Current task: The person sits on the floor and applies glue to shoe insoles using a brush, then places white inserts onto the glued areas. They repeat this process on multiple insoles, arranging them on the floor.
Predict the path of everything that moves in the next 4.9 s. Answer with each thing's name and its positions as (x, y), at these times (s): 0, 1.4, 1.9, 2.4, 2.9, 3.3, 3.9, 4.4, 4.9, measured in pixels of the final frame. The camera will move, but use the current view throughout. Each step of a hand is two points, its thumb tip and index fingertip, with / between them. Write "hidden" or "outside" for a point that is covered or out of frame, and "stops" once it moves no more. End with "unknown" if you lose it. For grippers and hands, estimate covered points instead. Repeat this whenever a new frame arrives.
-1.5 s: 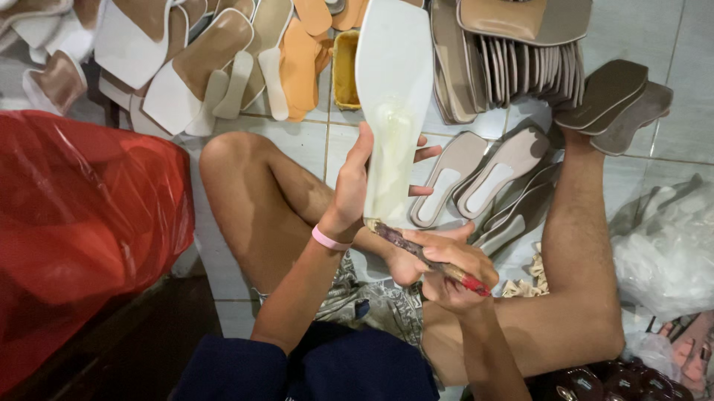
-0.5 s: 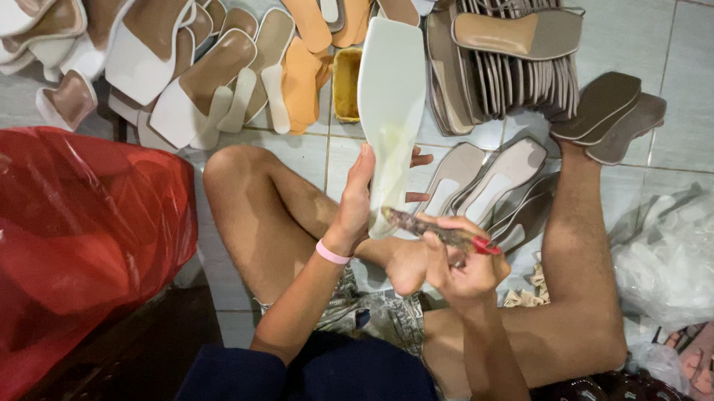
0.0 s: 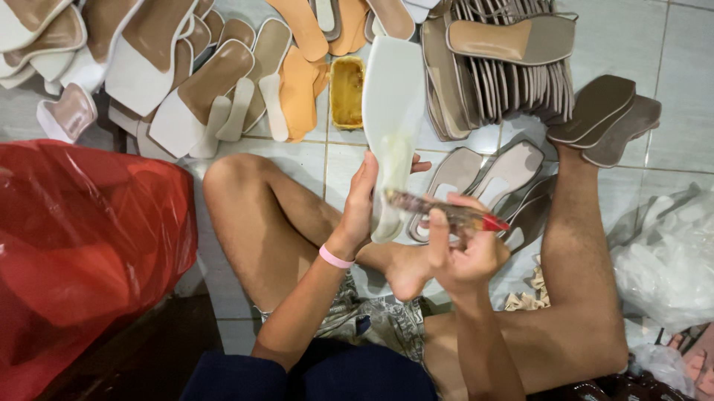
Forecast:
glue brush with red handle tip: (446, 211) (488, 193) (507, 244) (528, 263) (542, 276) (532, 273) (543, 270) (527, 261) (518, 253)
white insole: (394, 131) (390, 11) (393, 27) stops
taupe insole with white insert: hidden (390, 147) (390, 147) (392, 168) (450, 178) (447, 179) (510, 197) stops
taupe insole with white insert: (446, 187) (446, 187) (446, 187) (446, 187) (463, 187) (459, 189) hidden hidden hidden
left hand: (366, 150)/(408, 145) (379, 2)/(377, 13) (385, 195)/(370, 173) (393, 198)/(354, 156) (438, 219)/(418, 174) (434, 217)/(417, 171) (490, 201)/(462, 155) (482, 93)/(434, 80) (455, 109)/(437, 87)
right hand: (437, 212)/(454, 198) (506, 201)/(506, 191) (532, 255)/(526, 244) (552, 278)/(548, 263) (562, 292)/(561, 278) (552, 290)/(553, 276) (562, 287)/(563, 272) (549, 276)/(548, 263) (536, 266)/(536, 254)

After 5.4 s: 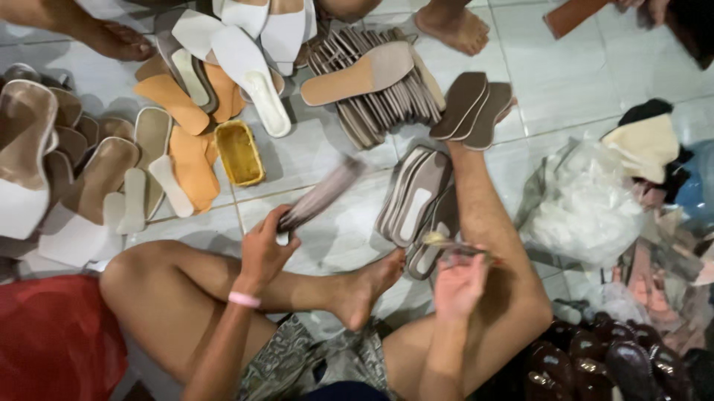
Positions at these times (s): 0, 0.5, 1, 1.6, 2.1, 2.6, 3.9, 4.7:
glue brush with red handle tip: (460, 247) (461, 251) (410, 249) (373, 256) (373, 262) (377, 257) (408, 261) (417, 246)
small stack of taupe insoles: (321, 195) (313, 203) (315, 199) (307, 193) (314, 187) (342, 180) (334, 202) (343, 185)
left hand: (297, 237)/(287, 208) (313, 216)/(291, 195) (324, 221)/(288, 192) (326, 221)/(279, 194) (329, 216)/(281, 191) (337, 205)/(310, 167) (335, 230)/(312, 216) (313, 218)/(281, 201)
right hand: (483, 260)/(478, 249) (483, 259)/(478, 248) (416, 238)/(415, 236) (352, 248)/(373, 244) (368, 246)/(368, 245) (370, 244)/(367, 242) (418, 246)/(405, 238) (429, 240)/(425, 236)

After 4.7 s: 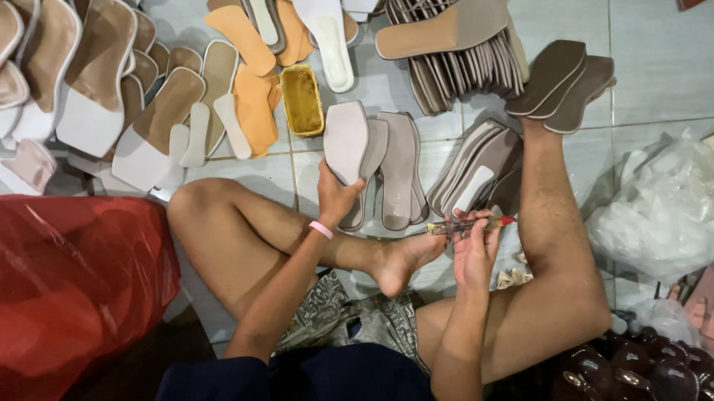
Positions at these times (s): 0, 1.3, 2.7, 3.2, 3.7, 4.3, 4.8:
glue brush with red handle tip: (469, 225) (453, 182) (306, 113) (304, 88) (294, 96) (322, 70) (363, 62)
taupe insole with logo: (347, 147) (353, 143) (342, 160) (333, 152) (331, 160) stops
taupe insole with logo: (366, 173) (359, 149) stops
left hand: (363, 179)/(333, 157) (365, 179)/(334, 152) (361, 181)/(317, 149) (355, 180)/(314, 151) (317, 165)/(294, 149) (311, 153)/(276, 129) (323, 173)/(298, 145)
right hand: (484, 221)/(479, 217) (465, 185)/(466, 171) (297, 117)/(304, 107) (298, 90)/(301, 79) (293, 100)/(291, 88) (318, 70)/(324, 64) (364, 58)/(364, 54)

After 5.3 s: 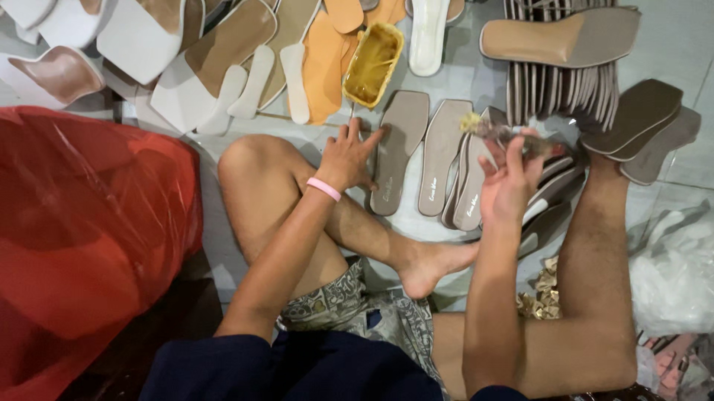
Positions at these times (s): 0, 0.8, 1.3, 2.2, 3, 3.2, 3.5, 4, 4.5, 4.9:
glue brush with red handle tip: (511, 136) (411, 163) (402, 174) (398, 196) (410, 161) (402, 189) (396, 217) (404, 209) (403, 172) (417, 148)
left hand: (370, 191)/(385, 126) (367, 188)/(387, 124) (366, 180)/(386, 125) (369, 189)/(385, 124) (367, 188)/(384, 126) (362, 165)/(387, 119) (368, 191)/(386, 124) (368, 190)/(386, 123) (363, 168)/(387, 121) (367, 189)/(386, 125)
right hand: (519, 143)/(527, 133) (410, 167)/(415, 155) (404, 178)/(404, 164) (396, 203)/(397, 192) (411, 164)/(412, 151) (406, 194)/(401, 176) (403, 226)/(397, 208) (397, 212)/(401, 201) (398, 177)/(402, 167) (415, 149)/(420, 141)

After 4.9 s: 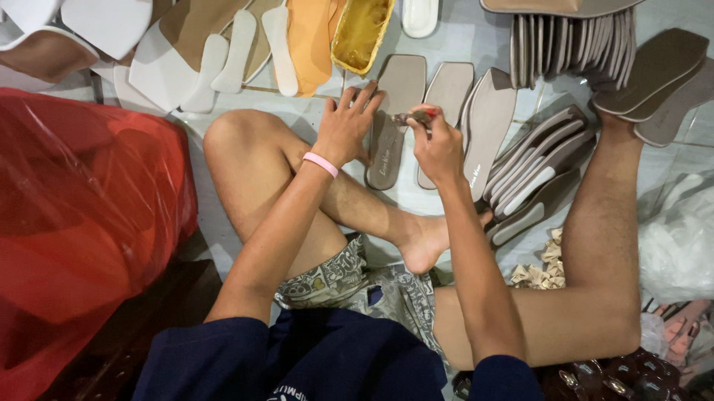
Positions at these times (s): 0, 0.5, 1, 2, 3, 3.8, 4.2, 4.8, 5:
glue brush with red handle tip: (414, 117) (412, 114) (406, 130) (398, 150) (435, 114) (374, 49) (373, 54) stops
left hand: (364, 163)/(381, 94) (364, 165)/(381, 92) (361, 160)/(379, 94) (363, 154)/(382, 92) (364, 165)/(382, 92) (364, 143)/(380, 88) (359, 139)/(378, 92) (367, 157)/(377, 91) (368, 158)/(372, 95)
right hand: (411, 118)/(417, 109) (410, 116)/(415, 107) (408, 134)/(408, 121) (393, 154)/(396, 143) (429, 116)/(436, 107) (388, 44)/(398, 43) (392, 55)/(411, 45) (392, 51)/(391, 44) (395, 47)/(393, 42)

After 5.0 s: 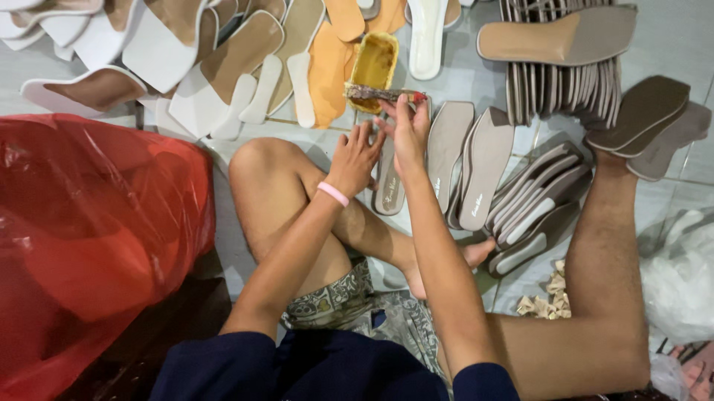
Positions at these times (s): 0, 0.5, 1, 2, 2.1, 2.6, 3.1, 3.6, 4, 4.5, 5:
glue brush with red handle tip: (385, 95) (387, 92) (449, 62) (375, 73) (387, 66) (430, 67) (498, 47) (493, 154) (465, 162) (454, 171) (445, 209)
left hand: (376, 186)/(381, 128) (380, 111)/(346, 88) (381, 117)/(346, 92) (383, 120)/(348, 94) (383, 119)/(347, 94) (380, 116)/(345, 91) (379, 123)/(336, 93) (415, 149)/(425, 134) (432, 151)/(443, 129) stops
right hand: (403, 88)/(401, 84) (405, 87)/(397, 77) (469, 58)/(459, 49) (381, 72)/(377, 62) (393, 65)/(389, 55) (439, 64)/(434, 59) (540, 54)/(519, 38) (512, 158)/(504, 148) (479, 171)/(475, 157) (465, 180)/(459, 164) (457, 220)/(447, 204)

